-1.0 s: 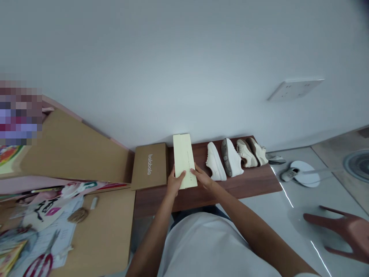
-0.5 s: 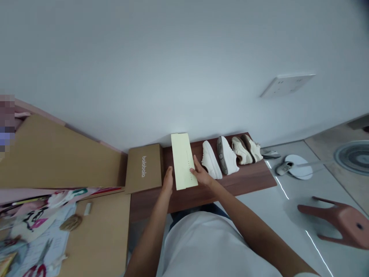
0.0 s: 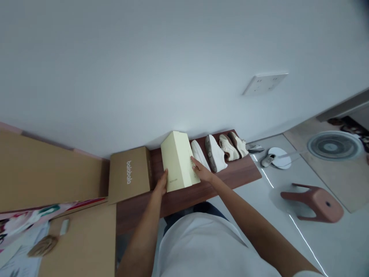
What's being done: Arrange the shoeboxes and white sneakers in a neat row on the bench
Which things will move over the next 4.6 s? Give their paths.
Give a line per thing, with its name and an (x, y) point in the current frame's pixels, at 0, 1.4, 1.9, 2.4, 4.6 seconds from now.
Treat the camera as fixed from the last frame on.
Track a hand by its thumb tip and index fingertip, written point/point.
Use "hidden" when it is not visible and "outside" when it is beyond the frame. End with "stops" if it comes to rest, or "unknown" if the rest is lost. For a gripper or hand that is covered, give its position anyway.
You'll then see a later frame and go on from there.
pale yellow shoebox: (179, 161) (170, 165) stops
left hand: (168, 169)/(173, 172) (163, 176)/(157, 173) (163, 177)/(157, 173) (163, 176)/(156, 171) (208, 174)/(203, 172)
right hand: (191, 167)/(188, 158) (184, 170)/(180, 167) unknown

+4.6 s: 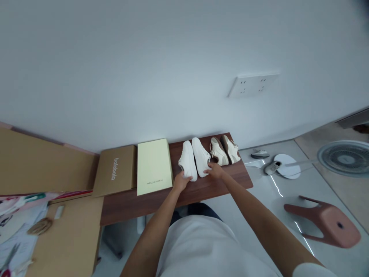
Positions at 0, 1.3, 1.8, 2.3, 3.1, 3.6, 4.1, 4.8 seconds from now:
white sneaker: (188, 160) (180, 156) stops
small cream sneaker: (219, 152) (219, 152) (219, 152) (219, 152) (218, 151) (217, 152) (217, 152) (214, 145)
left hand: (192, 178)/(188, 176) (188, 173)/(187, 171) (187, 173)/(187, 171) (189, 172)/(187, 169) (218, 168)/(217, 164) (220, 167)/(217, 162) (220, 166)/(218, 164) (219, 161)/(219, 158)
right hand: (204, 172)/(208, 171) (198, 169)/(197, 168) unknown

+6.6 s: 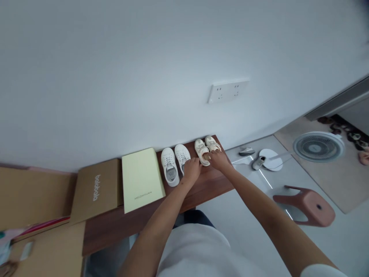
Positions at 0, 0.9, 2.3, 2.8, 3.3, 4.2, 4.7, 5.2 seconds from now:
brown balabala shoebox: (97, 189) (97, 192) (91, 192) stops
white sneaker: (183, 159) (183, 159) (183, 159) (183, 159) (183, 159) (191, 162) stops
small cream sneaker: (202, 152) (202, 152) (202, 152) (202, 152) (202, 152) (202, 152) (205, 157) (205, 160)
small cream sneaker: (213, 146) (212, 150) (212, 150) (212, 150) (212, 150) (213, 147) (219, 152) (218, 154)
left hand: (200, 166)/(199, 163) (72, 215)/(82, 214) unknown
right hand: (209, 159)/(209, 158) (105, 215)/(116, 195) (152, 193)/(161, 181) unknown

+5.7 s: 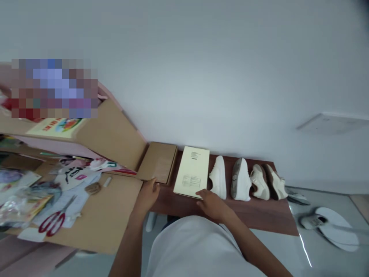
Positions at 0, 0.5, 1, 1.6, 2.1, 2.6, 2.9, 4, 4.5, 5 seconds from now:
left hand: (157, 185)/(159, 179) (137, 182)/(138, 174) (147, 175)/(144, 164) (149, 173)/(143, 162) (147, 169)/(148, 168) (148, 171)/(150, 169) (139, 167)/(143, 162) (143, 179)/(143, 168) (136, 173)/(144, 168) unknown
right hand: (198, 202)/(194, 196) (167, 182)/(174, 171) (161, 178)/(177, 170) (160, 177)/(176, 170) (161, 175)/(175, 169) (164, 175)/(173, 169) (164, 175)/(172, 169) (149, 177)/(163, 168) (155, 179)/(168, 169) (165, 177)/(172, 170)

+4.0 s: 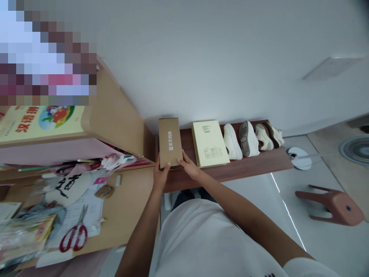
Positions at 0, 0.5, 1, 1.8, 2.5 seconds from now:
brown balabala shoebox: (170, 142) (176, 143) (181, 143) (173, 147) (175, 146)
left hand: (170, 162)/(162, 153) (156, 159)/(159, 154) unknown
right hand: (176, 158)/(181, 148) (183, 158)/(187, 147) (191, 154)/(191, 147) (186, 157)/(186, 154) (198, 151)/(203, 144)

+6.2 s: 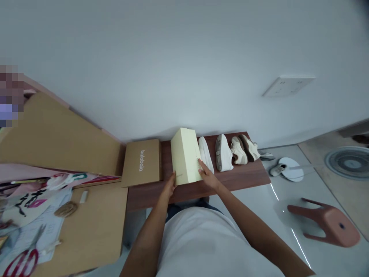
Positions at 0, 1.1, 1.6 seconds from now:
pale yellow shoebox: (186, 156) (180, 156) (179, 157)
right hand: (198, 169)/(197, 159) (189, 173)/(190, 160) unknown

